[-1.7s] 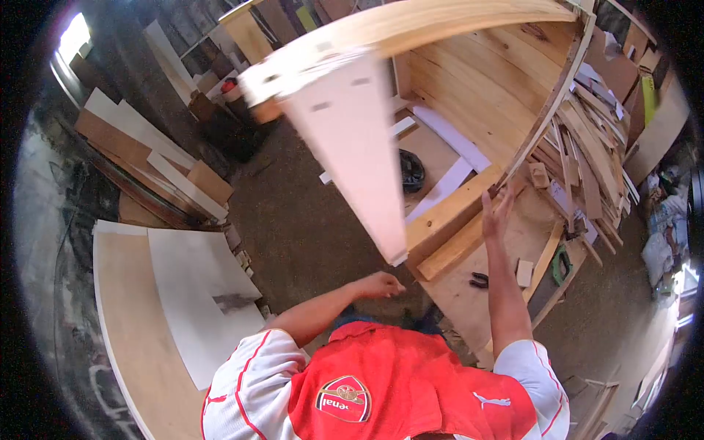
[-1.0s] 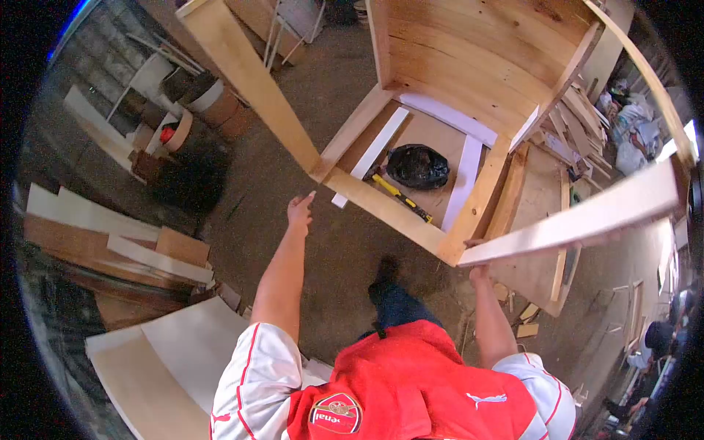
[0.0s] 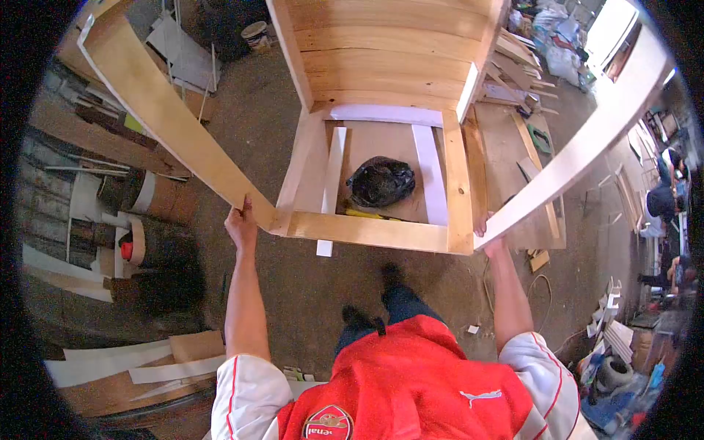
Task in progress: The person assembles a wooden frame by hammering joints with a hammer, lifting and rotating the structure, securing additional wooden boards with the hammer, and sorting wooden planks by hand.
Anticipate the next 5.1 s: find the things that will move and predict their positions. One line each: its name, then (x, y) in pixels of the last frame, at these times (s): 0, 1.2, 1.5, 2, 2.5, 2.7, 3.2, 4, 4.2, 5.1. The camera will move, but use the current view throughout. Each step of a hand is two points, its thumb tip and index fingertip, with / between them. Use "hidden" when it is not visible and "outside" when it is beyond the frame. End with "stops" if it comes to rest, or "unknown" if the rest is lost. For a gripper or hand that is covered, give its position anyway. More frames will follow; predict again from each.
wooden table frame with plank top: (383, 88) (378, 86) (377, 89) (377, 106) (378, 109) (375, 109) (378, 113) (385, 116) (384, 115) (381, 124)
narrow white strip: (332, 185) (332, 185) (332, 185) (332, 185) (332, 185) (332, 185) (332, 185) (332, 185) (332, 185) (338, 236)
wider pale lavender strip: (430, 176) (430, 176) (430, 176) (430, 176) (430, 176) (430, 176) (430, 176) (430, 176) (430, 176) (422, 251)
left hand: (248, 196)/(245, 201) (231, 195)/(231, 194) (228, 188)/(228, 190) (232, 184)/(228, 174) (233, 178)/(229, 168) (235, 173)/(232, 167) (240, 162)/(238, 163) (236, 193)/(241, 185) (232, 203)/(241, 195) (345, 286)/(332, 280)
right hand: (492, 213)/(488, 222) (529, 210)/(511, 205) (501, 206)/(514, 194) (498, 205)/(506, 192) (499, 197)/(506, 184) (497, 191)/(505, 174) (496, 188)/(506, 165) (490, 179)/(504, 166) (495, 189)/(509, 174) (420, 295)/(429, 281)

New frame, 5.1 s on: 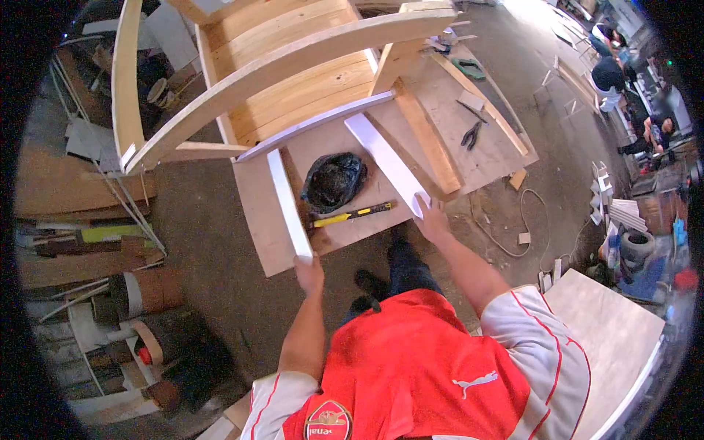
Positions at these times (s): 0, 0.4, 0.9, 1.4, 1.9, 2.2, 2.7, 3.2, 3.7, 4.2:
narrow white strip: (288, 207) (343, 179) (468, 100) (484, 95) (431, 142) (433, 142) (446, 116) stops
wider pale lavender strip: (389, 165) (446, 154) (487, 105) (495, 99) (445, 148) (456, 144) (460, 117) stops
black plastic bag: (333, 181) (333, 181) (333, 181) (333, 181) (333, 181) (333, 181) (333, 181) (337, 177) (351, 157) (361, 159)
yellow and black hammer: (348, 216) (348, 216) (348, 216) (348, 216) (348, 216) (348, 216) (348, 216) (355, 217) (393, 181) (398, 178)
left hand: (317, 254)/(298, 256) (359, 255)/(344, 253) (483, 147)/(468, 143) (500, 120)/(489, 117) (435, 189)/(427, 187) (431, 181)/(425, 176) (459, 155)/(449, 147) (348, 199)/(338, 193) (372, 163)/(356, 160) (352, 164)/(350, 164)
right hand: (415, 219)/(418, 194) (467, 214)/(473, 194) (508, 147)/(510, 130) (509, 131)/(512, 118) (488, 189)/(486, 171) (475, 193)/(479, 174) (472, 149)/(476, 145) (380, 213)/(376, 203) (415, 173)/(418, 161) (380, 152)/(383, 155)

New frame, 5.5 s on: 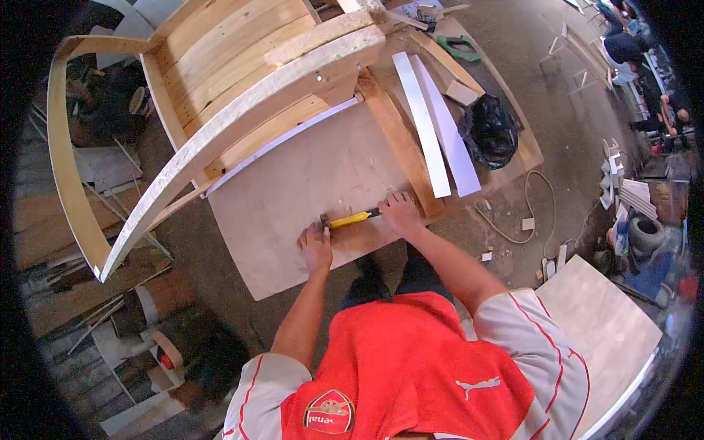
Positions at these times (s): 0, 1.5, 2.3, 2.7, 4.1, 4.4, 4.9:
wooden table frame with plank top: (242, 82) (243, 93) (219, 97) (221, 94) (236, 99) (240, 100) (250, 100)
yellow and black hammer: (354, 218) (368, 95) stops
left hand: (329, 230)/(315, 224) (190, 222)/(190, 217) (131, 236)/(143, 229) (135, 230)/(143, 229) (141, 235)/(150, 232) (142, 236)/(149, 232) (137, 233)/(147, 228)
right hand: (384, 216)/(383, 205) (386, 70)/(370, 67) (361, 66)/(364, 77) (343, 68)/(347, 78) (372, 100)/(359, 105) (372, 106)/(362, 112) (408, 101)/(392, 95)

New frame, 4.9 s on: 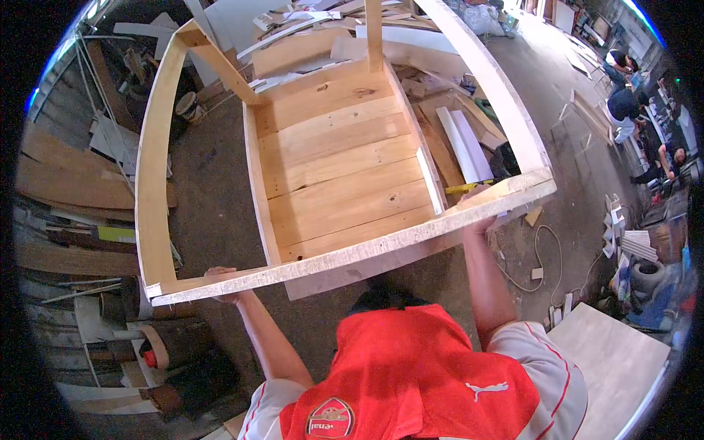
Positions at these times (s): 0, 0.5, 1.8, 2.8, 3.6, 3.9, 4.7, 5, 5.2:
wooden table frame with plank top: (339, 170) (338, 170) (341, 177) (327, 175) (327, 175) (327, 175) (320, 163) (321, 167) (326, 171)
small white rectangular board: hidden hidden hidden hidden (267, 92) (267, 92) (272, 78) (258, 49) (256, 36)
left hand: (206, 272)/(218, 271) (198, 274)/(198, 270) (197, 292)/(196, 273) (191, 236)/(202, 248) (202, 125)/(205, 133) (231, 106)/(233, 110) (278, 92)/(281, 90) (269, 67)/(271, 64) (264, 52)/(266, 52)
right hand: (499, 194)/(488, 188) (495, 186)/(489, 174) (503, 210)/(503, 203) (186, 274)/(184, 255) (181, 103)/(192, 91) (230, 67)/(238, 64) (208, 57)/(200, 69) (204, 61)/(197, 74) (211, 67)/(202, 78)

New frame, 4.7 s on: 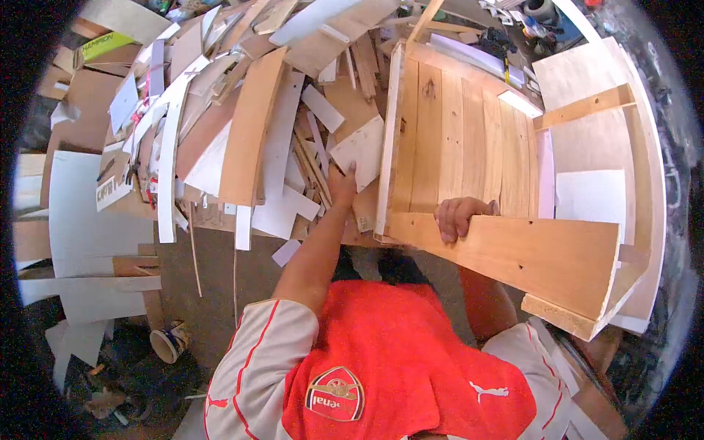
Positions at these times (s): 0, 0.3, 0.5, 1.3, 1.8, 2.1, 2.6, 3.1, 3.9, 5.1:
wooden table frame with plank top: (473, 159) (475, 162) (471, 161) (469, 161) (469, 157) (469, 157) (469, 157) (484, 149) (506, 161) (506, 161)
yellow and black hammer: (507, 70) (507, 70) (507, 70) (507, 70) (507, 70) (507, 70) (507, 70) hidden hidden (530, 84)
small white rectangular board: (360, 152) (342, 131) (289, 121) (201, 142) (383, 273) hidden hidden hidden hidden hidden
left hand: (353, 164)/(339, 162) (335, 147)/(316, 145) (282, 144)/(269, 145) (215, 145)/(210, 141) (470, 291)/(462, 289) (565, 293)/(566, 278) (635, 270)/(639, 244) (600, 244)/(591, 248) (652, 177)/(656, 175) (634, 102)/(635, 88)
right hand: (495, 196)/(466, 236) (499, 207)/(469, 247) (485, 204)/(457, 242) (458, 191)/(432, 219) (534, 263)/(534, 247) (607, 297)/(614, 284) (640, 271)/(647, 261) (643, 265)/(651, 250) (641, 178)/(649, 161) (541, 86)/(537, 81)

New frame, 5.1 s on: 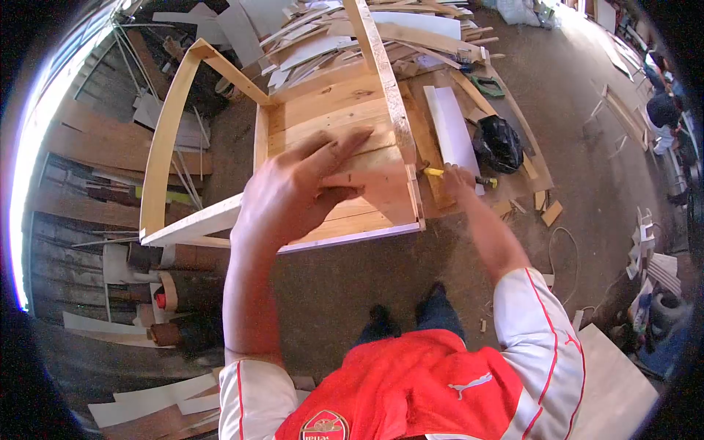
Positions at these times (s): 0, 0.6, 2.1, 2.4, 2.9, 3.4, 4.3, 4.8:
wooden table frame with plank top: (324, 154) (342, 163) stops
yellow and black hammer: (449, 175) (458, 266) (449, 239) (461, 239) (473, 256) (457, 230) (457, 211) (462, 242)
left hand: (352, 193)/(359, 135) (345, 198)/(360, 138) (346, 192)/(358, 155) (345, 195)/(351, 157) (346, 198)/(350, 162) (347, 197)/(347, 163) (343, 205)/(349, 169) (339, 200)/(356, 162)
right hand: (443, 177)/(450, 173) (438, 308)/(447, 292) (430, 328)/(439, 301) (433, 321)/(448, 299) (432, 324)/(442, 323) (442, 296)/(461, 274) (448, 265)/(462, 245) (440, 286)/(458, 262)

